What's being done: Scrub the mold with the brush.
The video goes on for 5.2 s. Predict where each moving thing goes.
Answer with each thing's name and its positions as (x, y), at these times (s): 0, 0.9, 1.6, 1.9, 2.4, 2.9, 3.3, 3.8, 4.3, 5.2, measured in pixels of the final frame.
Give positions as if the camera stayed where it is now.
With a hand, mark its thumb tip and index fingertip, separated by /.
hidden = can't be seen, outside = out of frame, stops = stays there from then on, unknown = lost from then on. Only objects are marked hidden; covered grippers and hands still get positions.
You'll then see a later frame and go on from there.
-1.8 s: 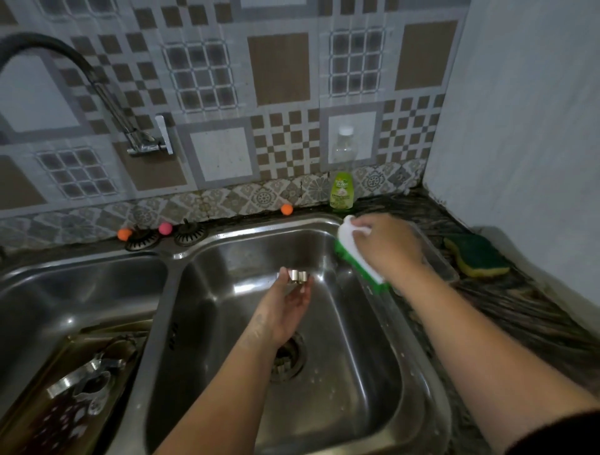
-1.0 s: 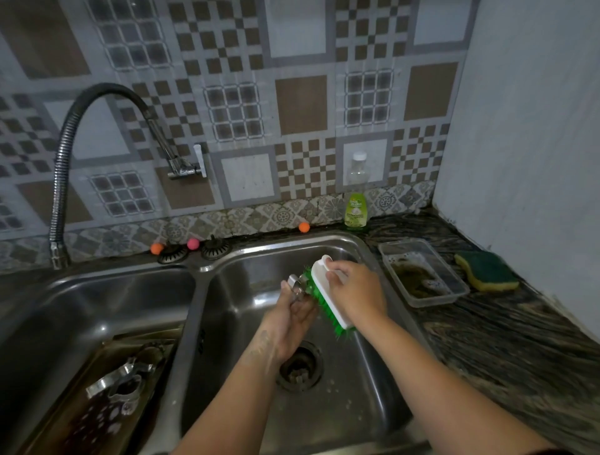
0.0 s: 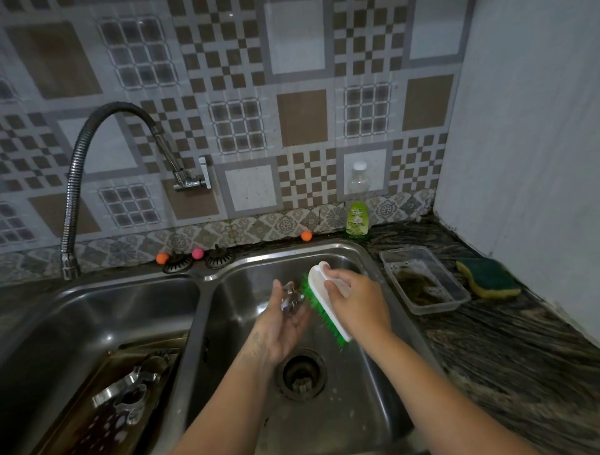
white scrub brush with green bristles: (326, 302) (316, 304) (328, 297) (333, 299) (325, 296) (253, 308) (218, 342) (235, 353) (252, 347) (423, 279)
gingerbread-man metal mold: (291, 298) (297, 305) (310, 301) (307, 286) (286, 280) (215, 313) (163, 337) (136, 377) (137, 378) (140, 380)
flower-shaped metal mold: (303, 386) (303, 386) (303, 386) (303, 386) (303, 386) (303, 386) (303, 386) (303, 386) (303, 386) (306, 374)
left hand: (283, 281)/(304, 286) (291, 282)/(323, 293) (309, 290)/(321, 288) (314, 285)/(318, 283) (295, 284)/(292, 280) (253, 319)/(245, 296) (177, 347)/(162, 325) (136, 397)/(126, 361) (170, 338)/(166, 322) (310, 382)/(305, 384)
right hand: (327, 282)/(321, 266) (321, 282)/(316, 265) (330, 275)/(324, 260) (334, 275)/(328, 262) (327, 273)/(322, 259) (247, 289)/(239, 277) (208, 324)/(200, 313) (225, 332)/(221, 321) (240, 326)/(235, 316) (415, 252)/(404, 250)

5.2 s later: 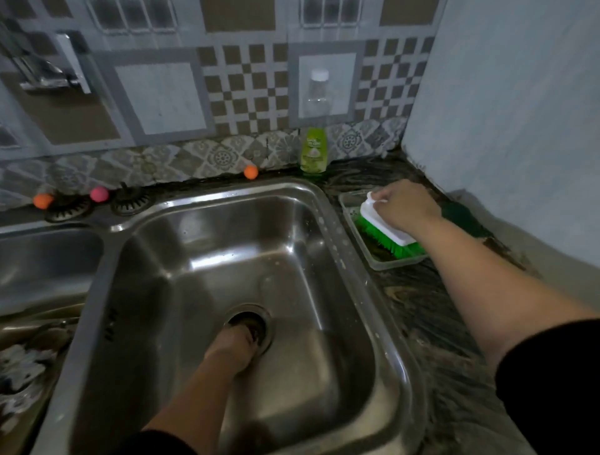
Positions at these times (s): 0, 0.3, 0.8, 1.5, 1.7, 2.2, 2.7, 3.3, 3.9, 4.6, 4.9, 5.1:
white scrub brush with green bristles: (386, 228) (386, 221) (296, 271) (228, 302) (234, 285) (226, 283) (222, 303) (215, 319) outside outside (464, 408) (465, 361)
flower-shaped metal mold: (251, 332) (252, 331) (245, 286) (217, 275) (216, 264) (204, 263) (205, 261) (185, 279) (216, 294) (264, 319) (313, 309) (314, 306)
left hand: (255, 340)/(249, 342) (257, 340)/(247, 337) (257, 290)/(248, 282) (218, 280)/(218, 261) (214, 271)/(228, 259) (195, 266)/(220, 258) (200, 267)/(229, 261) (191, 277)/(206, 279) (152, 333)/(160, 326) (266, 360)/(252, 313) (322, 337)/(306, 300) (328, 331)/(311, 300)
right hand: (382, 196)/(368, 192) (379, 188)/(370, 181) (286, 231)/(277, 223) (242, 248)/(236, 237) (248, 241)/(240, 227) (234, 243)/(228, 225) (235, 259)/(227, 236) (228, 263)/(221, 243) (172, 331)/(172, 292) (289, 372)/(277, 318) (444, 313)/(434, 286) (445, 296)/(434, 274)

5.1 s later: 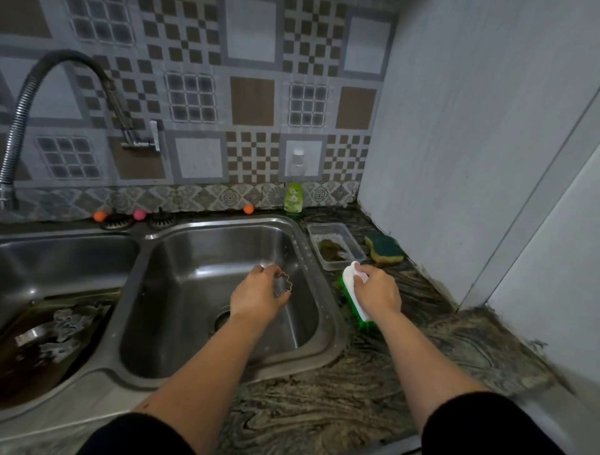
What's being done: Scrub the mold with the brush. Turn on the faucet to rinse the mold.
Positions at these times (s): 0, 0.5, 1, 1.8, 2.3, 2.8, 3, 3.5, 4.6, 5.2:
white scrub brush with green bristles: (356, 294) (352, 306) (374, 297) stops
flower-shaped metal mold: (282, 282) (262, 284) (137, 300) (55, 356) (55, 356) (55, 356) (55, 356) (55, 356) (46, 309) (50, 316)
left hand: (288, 288)/(280, 271) (270, 285)/(260, 271) (133, 297)/(126, 288) (28, 291)/(29, 290) (8, 158)/(31, 161) (26, 165)/(49, 167) (33, 167)/(53, 171) (33, 165)/(54, 171) (12, 305)/(32, 295) (21, 307)/(34, 300)
right hand: (357, 273)/(355, 264) (331, 269)/(342, 261) (157, 288)/(174, 270) (115, 301)/(138, 278) (135, 263)/(146, 258) (152, 126)/(161, 119) (150, 123)/(146, 118) (153, 152)/(147, 148) (25, 307)/(25, 307) (39, 318)/(34, 311)

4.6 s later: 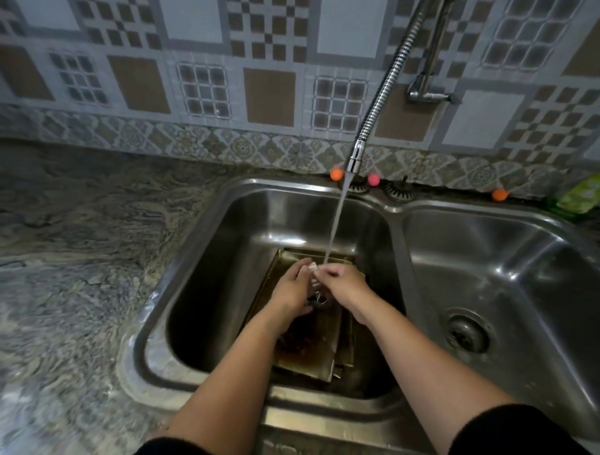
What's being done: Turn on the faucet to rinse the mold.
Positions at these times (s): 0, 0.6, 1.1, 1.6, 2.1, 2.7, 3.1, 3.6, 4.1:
flower-shaped metal mold: (314, 270) (323, 280) (330, 272) (322, 269) (370, 256) (476, 292) (477, 282) (482, 285) (482, 285)
left hand: (308, 266)/(313, 256) (318, 270)/(320, 263) (318, 270)/(324, 255) (320, 271)/(322, 257) (365, 252)/(366, 244) (435, 271)/(408, 238) (431, 271)/(408, 237) (423, 273)/(408, 246) (311, 307)/(316, 301)
right hand: (315, 269)/(308, 267) (326, 284)/(317, 273) (337, 261)/(323, 263) (323, 279)/(324, 255) (373, 266)/(367, 241) (474, 295)/(476, 287) (472, 284)/(482, 270) (432, 262)/(424, 256) (339, 307)/(323, 289)

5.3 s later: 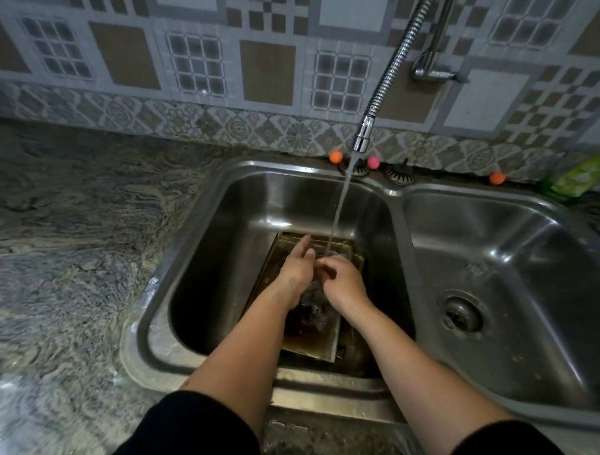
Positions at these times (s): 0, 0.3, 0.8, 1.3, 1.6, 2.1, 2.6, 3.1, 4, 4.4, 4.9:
gingerbread-man metal mold: (319, 272) (319, 263) (326, 264) (330, 238) (406, 231) (483, 282) (483, 274) (493, 288) stops
elongated shiny metal mold: hidden hidden hidden hidden hidden hidden hidden (326, 291) (319, 262) (320, 255) (331, 253)
left hand: (311, 250)/(311, 235) (308, 255)/(317, 243) (318, 249)/(329, 261) (322, 245)/(335, 233) (397, 236)/(393, 235) (421, 262)/(400, 228) (424, 263)/(401, 231) (336, 298)/(326, 273) (313, 243)/(316, 252) (314, 255)/(321, 245) (318, 250)/(331, 243)
right hand: (321, 267)/(311, 259) (323, 253)/(312, 243) (327, 261)/(324, 263) (326, 252)/(328, 221) (401, 237)/(411, 216) (484, 281)/(486, 279) (482, 275)/(479, 265) (362, 274)/(350, 262) (323, 265)/(317, 256) (328, 253)/(330, 244) (321, 253)/(317, 233)

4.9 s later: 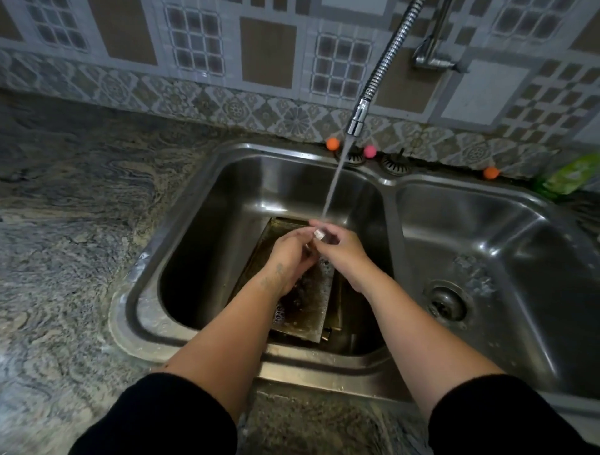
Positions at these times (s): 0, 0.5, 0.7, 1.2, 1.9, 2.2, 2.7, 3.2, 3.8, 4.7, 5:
elongated shiny metal mold: (322, 235) (453, 240) (490, 291) (498, 292) (496, 299) (496, 299) (496, 299) (496, 299) (496, 299) hidden hidden
rounded metal mold: (288, 251) (288, 251) (288, 251) (288, 251) (288, 251) (288, 251) (309, 236) (314, 243) (318, 236) (468, 260) (478, 261)
left hand: (309, 233)/(322, 228) (408, 246)/(392, 223) (412, 254)/(394, 223) (410, 253)/(396, 220) (322, 269)/(317, 246) (300, 278)/(296, 253) (302, 224)/(311, 221) (306, 222)/(319, 225) (299, 234)/(313, 225) (417, 245)/(394, 219) (426, 244)/(396, 211)
right hand: (312, 237)/(309, 217) (437, 236)/(448, 233) (474, 295)/(488, 287) (476, 293)/(494, 272) (332, 259)/(322, 240) (323, 268)/(317, 249) (312, 232)/(304, 230) (317, 244)/(313, 235) (330, 239)/(325, 221) (454, 256)/(462, 256) (471, 265)/(486, 255)

